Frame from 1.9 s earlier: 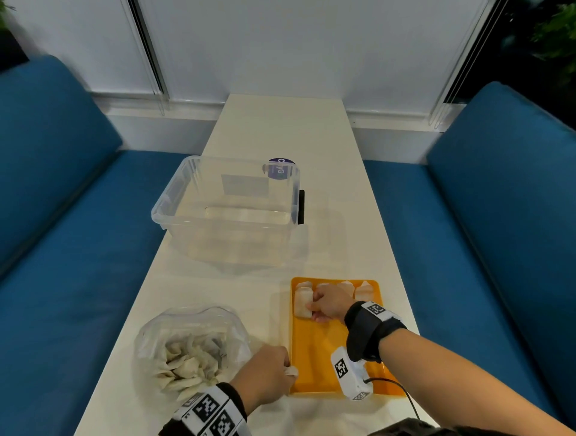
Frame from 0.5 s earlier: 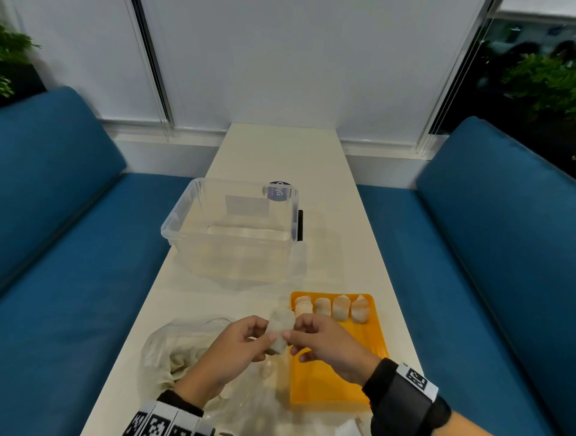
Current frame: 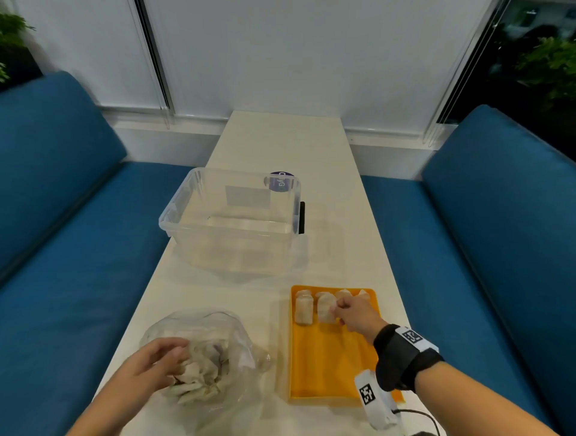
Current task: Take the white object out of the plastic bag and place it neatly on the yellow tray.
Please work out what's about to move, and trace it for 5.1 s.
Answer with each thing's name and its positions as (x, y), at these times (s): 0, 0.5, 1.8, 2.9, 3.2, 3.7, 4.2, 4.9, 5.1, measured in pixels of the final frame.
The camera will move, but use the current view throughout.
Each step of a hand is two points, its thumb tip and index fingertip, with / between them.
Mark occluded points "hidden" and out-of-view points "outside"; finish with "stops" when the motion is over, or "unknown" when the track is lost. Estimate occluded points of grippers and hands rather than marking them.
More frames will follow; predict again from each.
bunch of white sachets: hidden hidden (207, 361) (203, 328) (211, 325) (212, 314) (219, 303) (206, 322) (195, 322)
left hand: (181, 352)/(191, 348) (127, 370)/(141, 367) (199, 357)/(206, 345) (200, 310)/(215, 304) (207, 308)/(213, 301) (175, 311)/(196, 306) (196, 304)/(196, 285) (207, 293)/(226, 291) (199, 288)/(214, 282)
right hand: (332, 308)/(334, 314) (335, 307)/(332, 311) (248, 363)/(231, 355) (193, 336)/(194, 308) (196, 336)/(193, 302) (220, 313)/(215, 290) (217, 286)/(214, 272) (195, 326)/(189, 286) (202, 324)/(201, 308)

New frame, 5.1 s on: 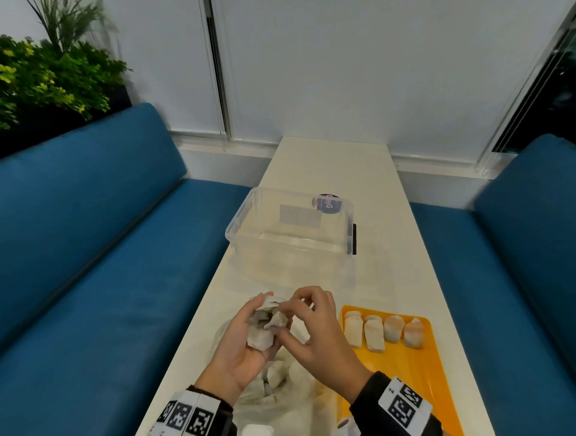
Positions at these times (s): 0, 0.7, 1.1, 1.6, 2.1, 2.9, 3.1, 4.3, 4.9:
bunch of white sachets: (265, 325) (284, 341) (313, 353) (281, 346) (261, 364) (292, 353) (301, 351) (339, 367) (351, 363)
white sachet: hidden (328, 320) (344, 331) (408, 323) (395, 338) (402, 337) stops
left hand: (269, 295)/(279, 291) (290, 344)/(310, 321) (322, 360)/(343, 341) (290, 349)/(305, 326) (276, 369)/(285, 340) (303, 357)/(316, 337) (315, 355)/(326, 336) (348, 382)/(374, 349) (362, 383)/(378, 352)
right hand: (272, 327)/(273, 313) (327, 298)/(327, 301) (346, 315)/(345, 314) (413, 315)/(410, 319) (400, 333)/(398, 337) (380, 318)/(382, 321) (337, 364)/(334, 341) (364, 328)/(358, 327) (372, 332)/(369, 319)

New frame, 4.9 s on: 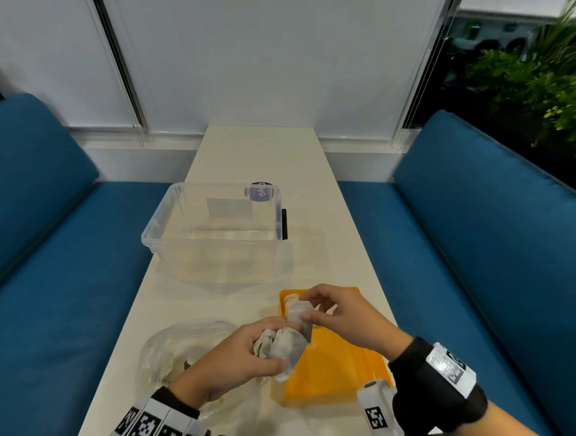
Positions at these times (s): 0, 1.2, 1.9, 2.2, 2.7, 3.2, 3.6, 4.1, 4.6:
bunch of white sachets: (281, 348) (234, 356) (234, 347) (233, 341) (212, 342) (206, 339) (210, 344) (229, 348) (246, 346)
white sachet: (300, 317) (350, 313) (348, 310) (343, 306) stops
white sachet: hidden hidden hidden hidden (229, 331) (235, 316) (244, 312) (268, 307) (271, 307)
left hand: (292, 364)/(306, 331) (247, 379)/(254, 336) (253, 377)/(258, 333) (248, 362)/(256, 325) (221, 343)/(240, 317) (226, 347)/(233, 309) (228, 353)/(241, 319) (237, 347)/(253, 316) (253, 346)/(271, 316)
right hand: (301, 312)/(297, 301) (354, 292)/(357, 294) (344, 282)/(346, 282) (266, 314)/(270, 310) (233, 349)/(226, 334) (244, 317)/(240, 317) (252, 305)/(249, 306) (272, 295)/(268, 298) (271, 293)/(274, 296)

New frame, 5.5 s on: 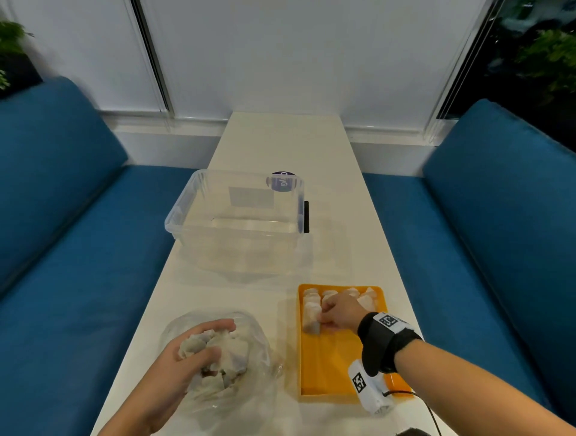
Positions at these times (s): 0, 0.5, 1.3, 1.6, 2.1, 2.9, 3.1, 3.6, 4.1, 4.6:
bunch of white sachets: (214, 351) (229, 344) (246, 327) (234, 324) (192, 348) (209, 346) (222, 343) (224, 350) (221, 347) (239, 339)
white sachet: hidden hidden (277, 334) (310, 322) (337, 320) stops
white sachet: hidden hidden hidden hidden hidden hidden hidden (251, 346) (262, 334) (267, 319)
left hand: (221, 361)/(240, 333) (239, 353)/(253, 324) (270, 338)/(269, 313) (263, 328)/(262, 313) (215, 345)/(222, 331) (228, 352)/(239, 320) (243, 349)/(255, 317) (245, 350)/(260, 314) (242, 339)/(259, 318) (263, 344)/(270, 324)
right hand: (320, 318)/(320, 317) (319, 304)/(322, 298) (274, 343)/(271, 324) (308, 313)/(308, 313) (337, 313)/(340, 318) (333, 289)/(332, 282) (284, 300)/(283, 293) (255, 330)/(250, 328) (266, 310)/(266, 314) (273, 305)/(267, 302)

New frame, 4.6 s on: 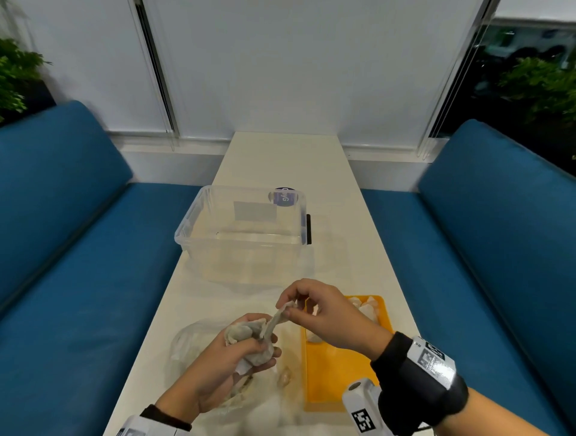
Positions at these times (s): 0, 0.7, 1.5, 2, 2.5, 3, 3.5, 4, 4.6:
bunch of white sachets: (249, 343) (261, 327) (237, 335) (183, 383) (198, 375) (262, 346) (270, 345) (263, 324) (244, 341)
white sachet: (275, 323) (312, 303) (361, 309) (357, 329) (357, 327) hidden hidden hidden (356, 331)
white sachet: hidden hidden hidden hidden hidden hidden (286, 329) (292, 318) (355, 311)
left hand: (272, 347)/(278, 328) (294, 327)/(288, 328) (261, 328)/(266, 327) (208, 373)/(212, 365) (221, 366)/(226, 353) (278, 325)/(290, 321) (302, 339)/(298, 331) (295, 325)/(289, 315) (266, 332)/(270, 331)
right hand: (282, 309)/(276, 306) (306, 294)/(305, 288) (356, 295)/(355, 294) (356, 322)/(353, 318) (363, 310)/(356, 304) (291, 318)/(290, 312) (288, 319)/(283, 317) (294, 304)/(294, 299) (356, 300)/(353, 296)

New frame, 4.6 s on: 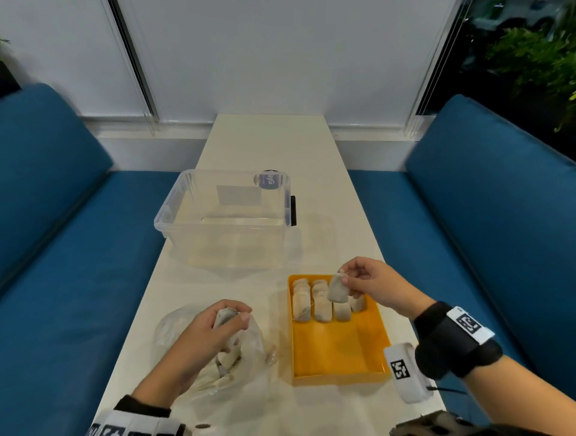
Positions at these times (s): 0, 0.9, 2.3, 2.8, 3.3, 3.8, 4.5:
bunch of white sachets: (227, 324) (207, 340) (231, 318) (225, 314) (228, 311) (154, 356) (143, 374)
white sachet: (338, 289) (360, 304) (354, 307) stops
white sachet: hidden hidden (256, 318) (259, 304) (265, 302) (303, 307) (303, 315)
left hand: (248, 313)/(253, 313) (218, 321)/(233, 317) (248, 301)/(256, 288) (252, 302)/(248, 293) (257, 307)/(250, 303) (178, 334)/(181, 334) (168, 347)/(170, 349)
right hand: (340, 278)/(337, 274) (358, 290)/(356, 289) (258, 308)/(260, 304) (250, 316)/(263, 282) (273, 285)/(267, 285) (304, 300)/(306, 302) (309, 311)/(306, 302)

